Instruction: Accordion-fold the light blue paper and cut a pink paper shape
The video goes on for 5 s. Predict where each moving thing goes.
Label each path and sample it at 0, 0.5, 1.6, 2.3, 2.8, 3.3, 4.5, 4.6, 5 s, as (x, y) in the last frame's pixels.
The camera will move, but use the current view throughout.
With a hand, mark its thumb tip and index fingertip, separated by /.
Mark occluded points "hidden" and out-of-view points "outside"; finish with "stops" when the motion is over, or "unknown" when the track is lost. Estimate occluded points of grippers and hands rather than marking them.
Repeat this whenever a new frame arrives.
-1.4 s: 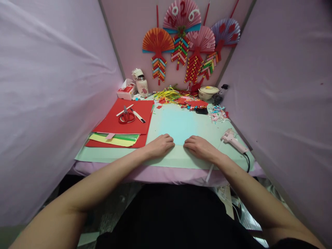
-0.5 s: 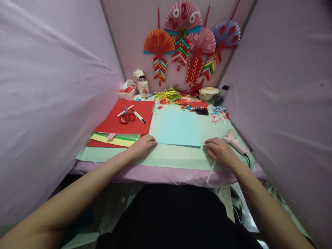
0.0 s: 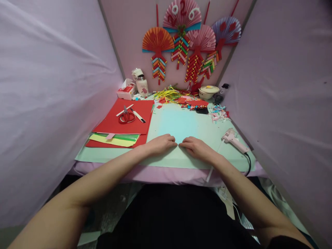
light blue paper sheet: (178, 126) (178, 126) (179, 126) (168, 105) (175, 128) stops
left hand: (171, 146)/(177, 147) (162, 144)/(165, 147) (179, 148)/(175, 146) (161, 131)/(158, 134) (175, 153)/(176, 150) (169, 148)/(170, 148) (159, 142)/(156, 144) stops
right hand: (185, 147)/(178, 148) (194, 149)/(188, 150) (199, 143)/(198, 146) (179, 150)/(177, 140) (187, 147)/(185, 149) (184, 148)/(183, 149) (192, 144)/(195, 148) (192, 144)/(196, 149) (193, 145)/(197, 149)

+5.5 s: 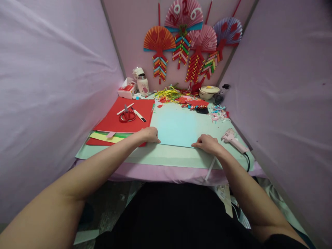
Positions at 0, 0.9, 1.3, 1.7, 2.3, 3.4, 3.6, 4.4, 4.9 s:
left hand: (159, 143)/(155, 141) (159, 142)/(154, 142) (159, 141)/(158, 138) (165, 146)/(174, 143) (170, 149)/(172, 147) (157, 150)/(163, 144) (157, 150)/(162, 145) (176, 143)/(176, 143) (175, 136)/(172, 138)
right hand: (193, 145)/(198, 148) (193, 145)/(199, 148) (193, 144)/(192, 141) (191, 150)/(180, 144) (185, 151)/(180, 148) (199, 154)/(193, 149) (200, 153)/(193, 149) (185, 145)/(184, 139) (182, 134)/(186, 139)

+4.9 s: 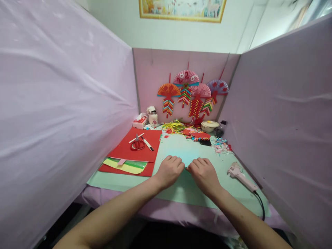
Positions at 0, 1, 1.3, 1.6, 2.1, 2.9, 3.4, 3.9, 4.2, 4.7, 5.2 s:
light blue paper sheet: (184, 157) (186, 169) (186, 172) (195, 171) (193, 173) (188, 176) (197, 163) (199, 166) (207, 145) (188, 164) (187, 162)
left hand: (183, 166)/(180, 169) (169, 169)/(168, 171) (163, 171)/(162, 173) (155, 167)/(154, 166) (175, 172)/(175, 176) (161, 179)/(164, 182) (163, 176)/(166, 174) (181, 185)/(183, 183) (184, 195)/(183, 196) (182, 183)/(185, 178) (178, 180)/(177, 181)
right hand: (189, 165)/(193, 171) (204, 175)/(206, 182) (211, 183)/(211, 187) (221, 182)/(221, 184) (218, 187)/(217, 189) (225, 193)/(217, 191) (221, 182)/(222, 185) (192, 170)/(200, 186) (196, 170)/(198, 177) (194, 182)/(191, 185) (191, 181)/(190, 182)

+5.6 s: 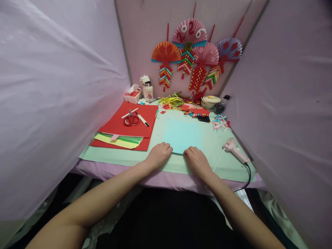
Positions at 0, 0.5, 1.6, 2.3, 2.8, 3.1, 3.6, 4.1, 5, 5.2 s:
left hand: (168, 152)/(168, 154) (164, 148)/(163, 150) (174, 150)/(174, 152) (172, 150)/(168, 150) (171, 150)/(166, 148) (171, 149)/(163, 148) (172, 149)/(162, 148) (171, 149)/(161, 148) (167, 148)/(159, 146) (167, 148)/(159, 146)
right hand: (186, 155)/(185, 156) (195, 155)/(197, 157) (200, 154)/(203, 157) (186, 151)/(189, 154) (188, 151)/(192, 155) (188, 151)/(194, 155) (193, 152)/(198, 155) (194, 152)/(201, 156) stops

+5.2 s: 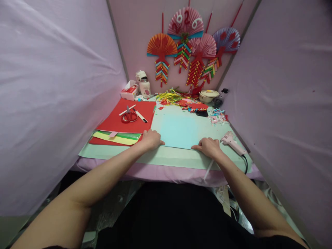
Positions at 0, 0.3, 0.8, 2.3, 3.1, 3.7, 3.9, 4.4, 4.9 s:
light blue paper sheet: (179, 131) (179, 131) (179, 131) (179, 132) (179, 132) (180, 132) (179, 132) (178, 130) (177, 123)
left hand: (165, 143)/(157, 141) (163, 141)/(161, 139) (170, 150)/(176, 146) (163, 151)/(167, 150) (163, 152)/(165, 146) (167, 148)/(166, 147) (169, 147)/(170, 148) (176, 144)/(175, 145) (176, 136)/(174, 138)
right hand: (192, 147)/(201, 150) (193, 145)/(197, 143) (192, 153)/(182, 147) (195, 155)/(192, 152) (199, 156)/(195, 150) (198, 150)/(196, 151) (195, 149)/(193, 150) (189, 146)/(189, 143) (180, 134)/(181, 137)

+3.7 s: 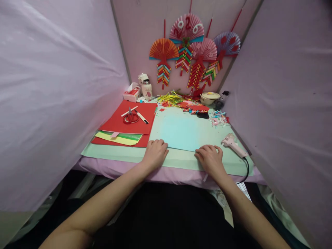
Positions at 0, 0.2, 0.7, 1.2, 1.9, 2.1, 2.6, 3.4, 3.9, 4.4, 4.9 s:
light blue paper sheet: (180, 133) (179, 133) (179, 132) (177, 124) (176, 127) (176, 127) (174, 126) (173, 127) (174, 128) (175, 130) (179, 132)
left hand: (167, 149)/(167, 148) (169, 148)/(171, 149) (176, 145)/(175, 146) (176, 137)/(175, 139) (173, 135)/(170, 138) (171, 135)/(170, 137) (168, 134)/(165, 136) (160, 134)/(158, 136) (155, 136)/(158, 136) (154, 139)/(158, 139) (175, 155)/(176, 143)
right hand: (198, 152)/(196, 153) (196, 151)/(194, 151) (189, 147)/(189, 144) (181, 135)/(181, 138) (179, 135)/(183, 138) (179, 135)/(184, 139) (182, 135)/(184, 138) (187, 135)/(189, 139) (192, 138)/(191, 140) (195, 141)/(194, 143) (196, 149)/(192, 144)

